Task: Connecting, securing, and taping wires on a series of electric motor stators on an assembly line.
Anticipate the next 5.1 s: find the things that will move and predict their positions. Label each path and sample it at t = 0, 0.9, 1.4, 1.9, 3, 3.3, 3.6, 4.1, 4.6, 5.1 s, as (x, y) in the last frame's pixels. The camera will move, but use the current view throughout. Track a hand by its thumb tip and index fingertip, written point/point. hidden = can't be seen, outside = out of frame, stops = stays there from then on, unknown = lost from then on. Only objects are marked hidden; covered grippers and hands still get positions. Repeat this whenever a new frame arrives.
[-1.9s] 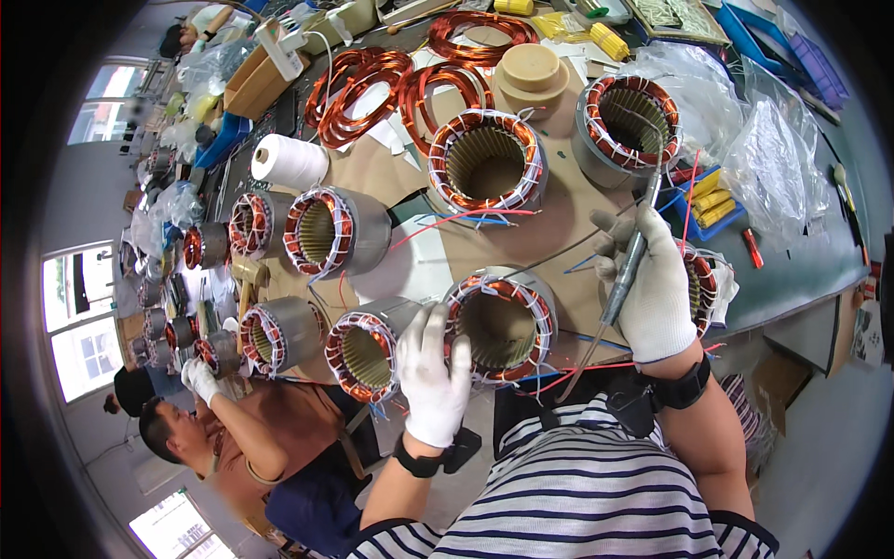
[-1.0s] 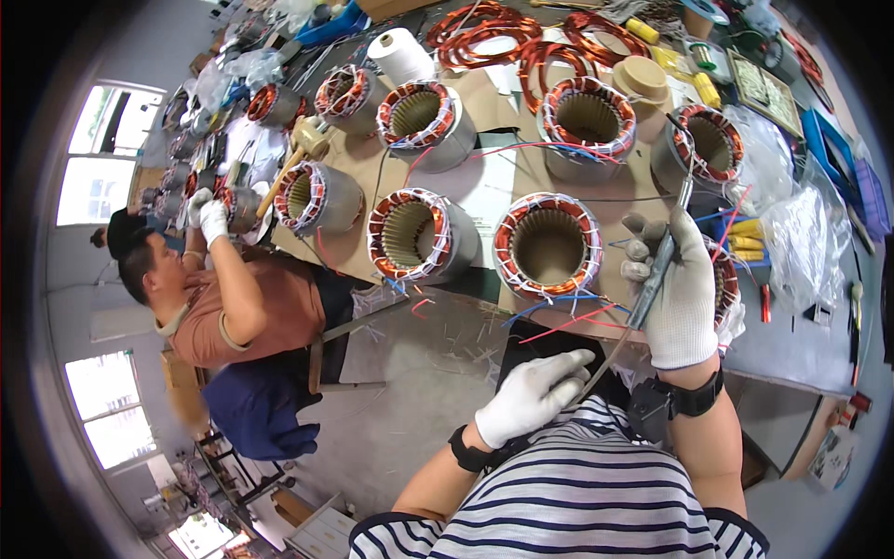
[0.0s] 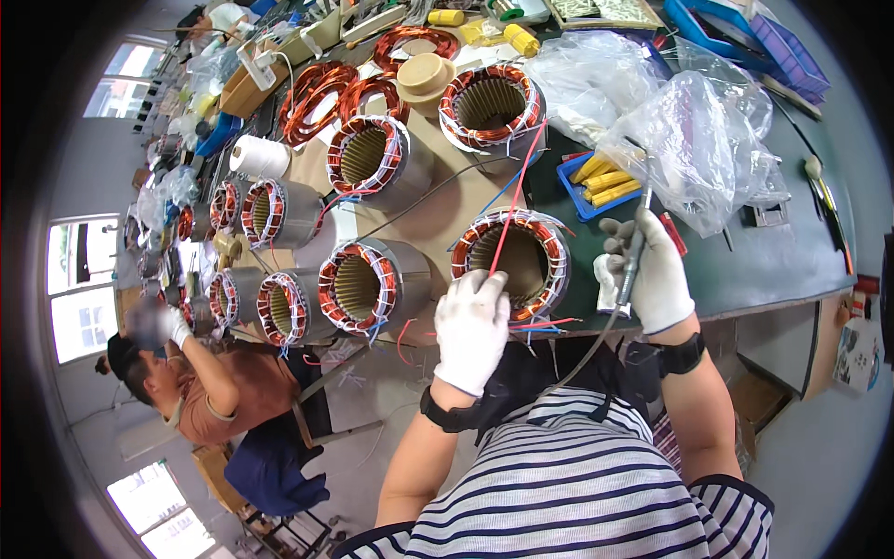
gas brazing torch with hose: (638, 238) (592, 203) (588, 205) (592, 208) (763, 251) (757, 246) (760, 243) (757, 261) (758, 253) (760, 216)
red lead wire: (513, 207) (512, 205) (509, 204) (509, 207) (522, 216) (525, 214) (524, 212) (461, 175) (505, 220) (538, 226)
left hand: (501, 296)/(501, 276) (482, 317)/(491, 290) (479, 315)/(488, 292) (479, 321)/(489, 293) (502, 299)/(496, 281) (509, 299)/(501, 279) (505, 301)/(499, 282) (398, 252)/(400, 223) (463, 309)/(463, 280) (542, 340)/(537, 308)
right hand: (645, 208)/(624, 227) (594, 197)/(577, 223) (589, 203)/(574, 225) (593, 203)/(579, 226) (774, 233)/(751, 224) (767, 223)/(742, 213) (770, 224)/(747, 218) (772, 232)/(747, 227) (770, 222)/(749, 217) (769, 191)/(746, 183)

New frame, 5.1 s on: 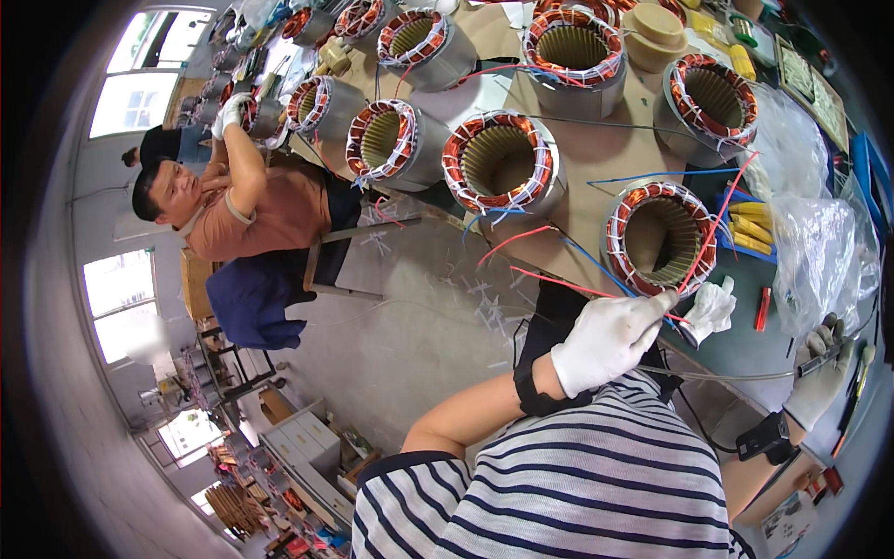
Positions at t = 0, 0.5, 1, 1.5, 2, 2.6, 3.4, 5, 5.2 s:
gas brazing torch with hose: (830, 352) (819, 363) (803, 373) (801, 364) (812, 357) (823, 370) (822, 402) (837, 398) (835, 396)
red lead wire: (714, 228) (711, 217) (711, 217) (711, 217) (711, 217) (711, 217) (657, 221) (751, 207) (707, 237)
red lead wire: (468, 77) (468, 77) (515, 81) (487, 100) (510, 102) stops
left hand: (657, 325)/(672, 294) (516, 157)/(526, 136) (511, 78)/(513, 74) (513, 106)/(525, 102) (505, 164)/(518, 140) (680, 221)/(686, 199) (747, 139)/(738, 131) (741, 121)/(741, 128) (742, 146)/(740, 155)
right hand: (846, 341)/(838, 321) (837, 352)/(830, 329) (820, 368)/(813, 346) (817, 355)/(809, 333) (827, 348)/(817, 326) (844, 360)/(835, 341) (839, 392)/(835, 375) (853, 391)/(851, 365) (850, 393)/(847, 371)

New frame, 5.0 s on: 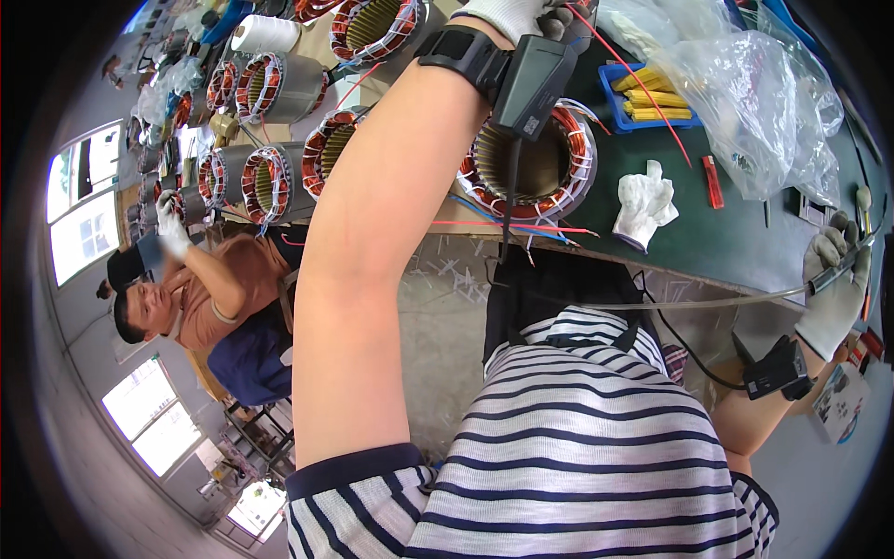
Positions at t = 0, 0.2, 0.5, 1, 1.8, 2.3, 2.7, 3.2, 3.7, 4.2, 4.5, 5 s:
gas brazing torch with hose: (844, 263) (841, 260) (838, 265) (841, 260) (847, 297) (868, 209) (870, 189) (868, 187) (862, 211) (860, 287) (857, 276) (869, 230)
red lead wire: (636, 77) (594, 131) (602, 142) (529, 119) (613, 76) stops
left hand: outside (581, 16)/(587, 27) (574, 27)/(583, 32) (539, 78)/(533, 76) (529, 3)/(518, 5) (627, 120)/(623, 87) (634, 75)/(565, 50) (675, 122)/(611, 87) (690, 312)/(682, 292) (681, 330)/(678, 312) (696, 327)/(692, 315) (703, 314)/(699, 302)
right hand: (861, 249)/(848, 218) (858, 252)/(845, 227) (855, 250)/(842, 225) (860, 249)/(846, 224) (867, 285)/(856, 258) unknown

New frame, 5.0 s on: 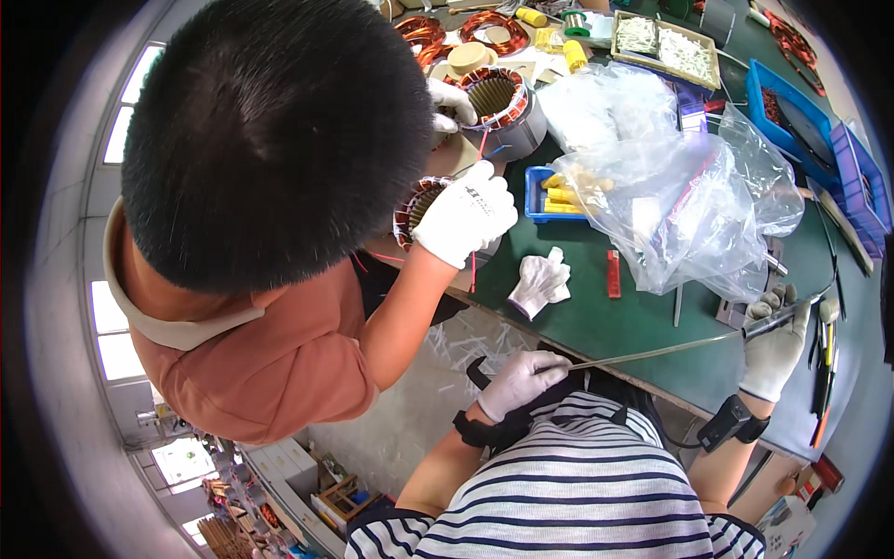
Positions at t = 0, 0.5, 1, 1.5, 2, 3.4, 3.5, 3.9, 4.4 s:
gas brazing torch with hose: (785, 313) (775, 299) (775, 303) (782, 345) outside hidden (100, 401) (166, 267) (254, 233)
left hand: (563, 375)/(567, 367) (548, 377)/(549, 371) (541, 366)/(542, 356) (480, 391)/(485, 380) (395, 411)/(399, 403) (245, 384)/(253, 377) (239, 377)/(247, 369) (244, 342)/(249, 335) (248, 292)/(257, 293)
right hand: (805, 301)/(788, 284) (795, 285)/(779, 271) (795, 289)/(778, 273) (813, 329)/(800, 311) (817, 482)/(815, 474) unknown

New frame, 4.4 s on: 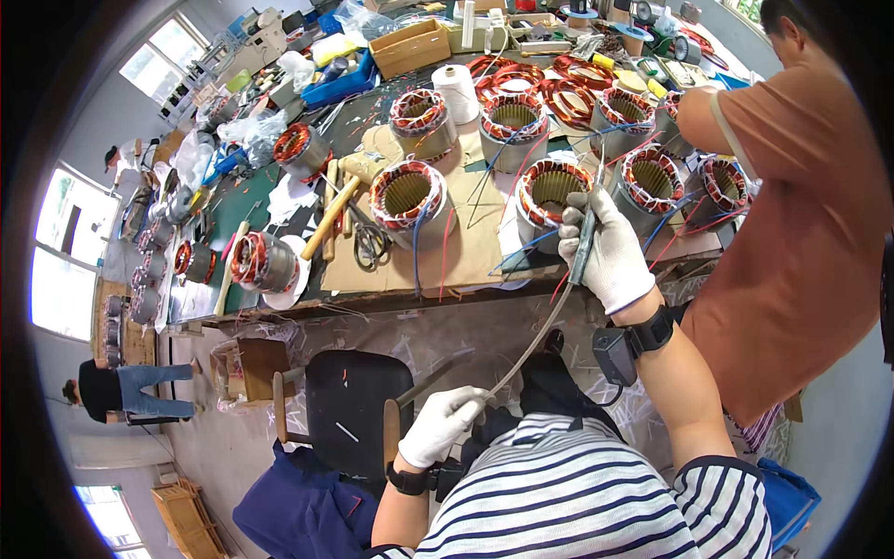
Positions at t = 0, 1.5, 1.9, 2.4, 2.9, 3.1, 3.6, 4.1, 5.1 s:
gas brazing torch with hose: (590, 221) (569, 119) stops
left hand: (480, 405)/(491, 401) (519, 171)/(488, 149) (517, 173)/(491, 149) (522, 173)/(489, 153) (521, 177)/(490, 151) (524, 177)/(489, 152) (522, 177)/(490, 150) (521, 179)/(490, 151) (517, 184)/(489, 150)
right hand: (598, 187)/(574, 199) (570, 115)/(563, 126) (567, 114)/(552, 129) stops

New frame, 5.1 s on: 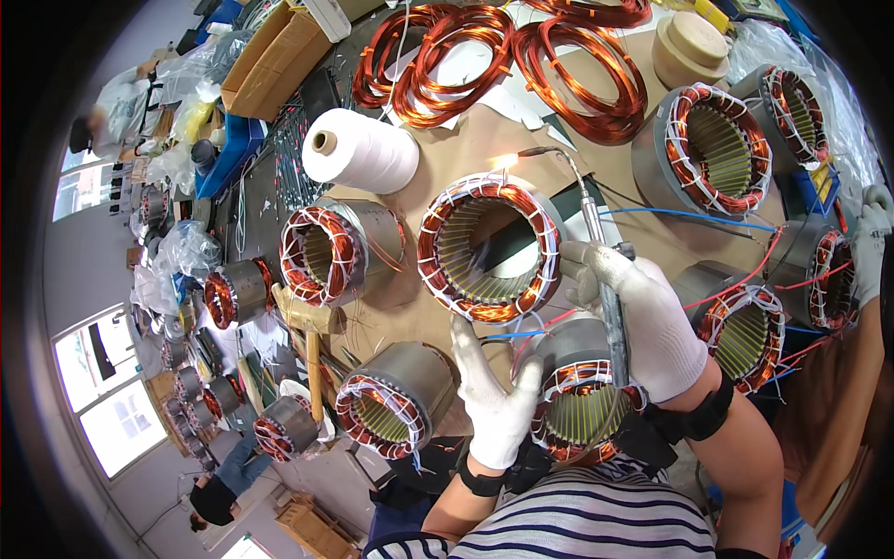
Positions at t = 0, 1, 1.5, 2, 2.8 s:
right hand: (594, 262)/(571, 273) (598, 257)/(578, 288) (594, 257)/(580, 295) (596, 255)/(581, 292) (599, 245)/(579, 281)

